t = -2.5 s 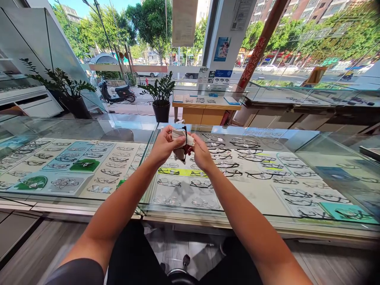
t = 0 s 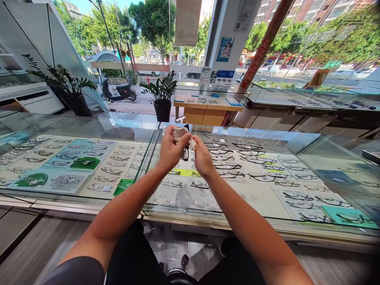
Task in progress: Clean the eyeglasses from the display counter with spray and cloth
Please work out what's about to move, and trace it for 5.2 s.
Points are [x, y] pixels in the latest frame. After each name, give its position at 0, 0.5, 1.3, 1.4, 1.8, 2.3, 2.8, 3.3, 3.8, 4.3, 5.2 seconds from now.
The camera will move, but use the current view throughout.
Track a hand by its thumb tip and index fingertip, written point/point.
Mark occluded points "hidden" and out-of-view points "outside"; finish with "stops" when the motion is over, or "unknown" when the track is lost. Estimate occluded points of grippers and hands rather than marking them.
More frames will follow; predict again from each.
black half-rim eyeglasses: [186, 143] [188, 143] [188, 142] [188, 142] [185, 136] [187, 138] [185, 144] [198, 137] [197, 137] [198, 136] [194, 137]
beige cleaning cloth: [181, 137] [183, 138] [183, 142] [183, 142] [181, 144] [181, 147] [178, 149] [180, 150] [189, 156] [190, 155] [187, 151]
left hand: [193, 133]/[182, 134] [194, 134]/[182, 135] [191, 133]/[184, 136] [190, 132]/[183, 135] [188, 131]/[176, 129] [189, 134]/[190, 136] [183, 127]/[181, 137] [183, 128]/[188, 138] [194, 138]/[195, 148] [199, 147]/[196, 148] [196, 139]/[194, 140]
right hand: [191, 137]/[184, 143] [191, 137]/[184, 143] [192, 137]/[188, 147] [191, 137]/[188, 147] [185, 144]/[184, 143] [185, 141]/[184, 145] [179, 148]/[182, 151] [201, 131]/[200, 134] [195, 134]/[193, 137] [197, 133]/[194, 137] [193, 134]/[190, 138]

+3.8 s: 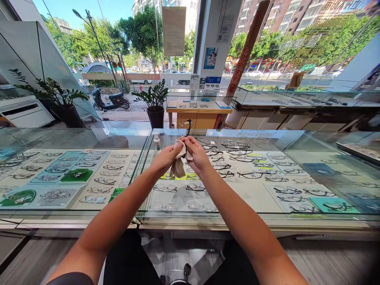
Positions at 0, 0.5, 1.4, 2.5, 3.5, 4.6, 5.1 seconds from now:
beige cleaning cloth: [179, 160] [180, 159] [177, 156] [170, 176] stops
left hand: [183, 142]/[186, 151] [188, 151]/[187, 152] [185, 143]/[184, 144] [173, 154]/[169, 136] [175, 153]/[170, 137] [172, 145]/[159, 138] [185, 155]/[178, 132]
right hand: [184, 138]/[183, 141] [185, 137]/[184, 141] [181, 139]/[180, 142] [193, 132]/[192, 135] [190, 133]/[190, 138] [197, 133]/[197, 141] [192, 145]/[193, 152]

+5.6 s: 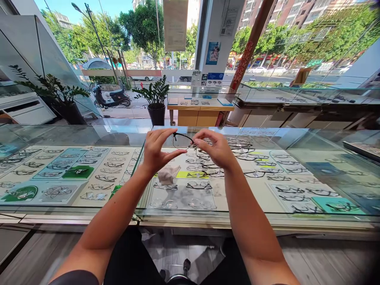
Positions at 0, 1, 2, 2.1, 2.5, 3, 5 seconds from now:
black half-rim eyeglasses: [189, 142] [201, 144] [200, 142] [200, 142] [200, 142] [201, 142] [202, 146]
left hand: [186, 150]/[178, 132] [194, 157]/[178, 135] [191, 153]/[178, 132] [190, 153]/[179, 132] [190, 153]/[179, 133] [191, 155]/[180, 134] [194, 161]/[185, 138]
right hand: [195, 138]/[194, 144] [180, 138]/[173, 140] [179, 138]/[171, 138] unknown

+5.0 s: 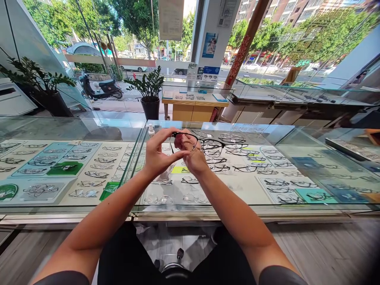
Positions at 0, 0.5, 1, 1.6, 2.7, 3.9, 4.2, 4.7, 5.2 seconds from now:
black half-rim eyeglasses: [199, 142] [200, 142] [194, 135] [173, 119] [176, 120] [198, 58] [191, 55] [188, 59] [190, 63]
left hand: [191, 156]/[181, 133] [191, 158]/[182, 132] [182, 148]/[173, 126] [165, 129]/[153, 112] [169, 129]/[153, 114] [184, 77]/[160, 45] [184, 79]/[152, 40] [180, 76]/[143, 38] [182, 80]/[136, 34]

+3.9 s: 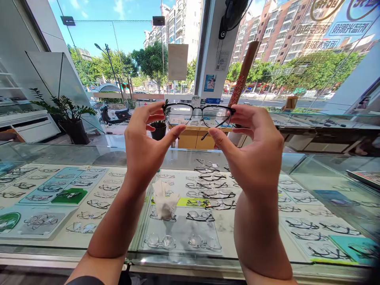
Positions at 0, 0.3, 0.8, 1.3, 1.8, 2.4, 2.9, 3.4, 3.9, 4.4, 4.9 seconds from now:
black half-rim eyeglasses: [198, 113] [192, 111] [190, 112] [191, 116] [190, 115] [194, 114] [189, 119] [192, 120] [192, 117] [191, 118] [188, 126]
left hand: [186, 127]/[167, 104] [187, 126]/[162, 100] [183, 123]/[155, 102] [185, 126]/[150, 99] [185, 122]/[153, 95] [185, 124]/[163, 100] [188, 123]/[154, 97] [182, 132]/[163, 104] [185, 127]/[157, 100] [186, 129]/[157, 100] [174, 113]/[177, 106]
right hand: [210, 129]/[227, 106] [209, 128]/[225, 100] [206, 129]/[216, 102] [233, 111]/[222, 102] [230, 110]/[223, 105] [233, 109]/[229, 111] [231, 116]/[223, 111] [230, 117]/[225, 117] [230, 113]/[222, 111] [222, 113]/[217, 115] [206, 127]/[199, 115]

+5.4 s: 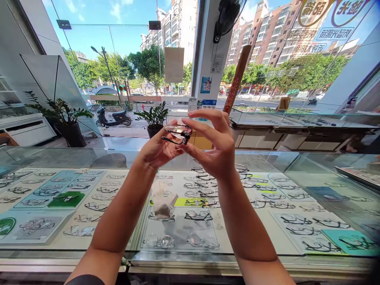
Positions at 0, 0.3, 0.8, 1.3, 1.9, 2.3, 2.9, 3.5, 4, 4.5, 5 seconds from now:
black half-rim eyeglasses: [177, 135] [178, 133] [176, 136] [227, 143] [258, 196] [248, 198] stops
dark-framed eyeglasses: hidden hidden hidden hidden hidden hidden hidden [237, 176] [245, 169] [181, 156] [180, 159]
left hand: [177, 116]/[187, 126] [181, 118]/[189, 130] [179, 120]/[186, 134] [193, 151]/[198, 139] [171, 177]/[176, 167] [171, 178]/[178, 169] [170, 177]/[178, 168] [170, 175]/[177, 166] [170, 174]/[176, 164] [173, 172]/[174, 165] [178, 168]/[173, 164]
right hand: [179, 141]/[176, 120] [182, 140]/[178, 127] [187, 140]/[178, 129] [232, 140]/[230, 142] [255, 184]/[252, 185] [250, 185]/[247, 186] [252, 186]/[249, 187] [246, 183]/[242, 184] [250, 169]/[244, 170] [186, 160]/[179, 159] [187, 164]/[180, 161]

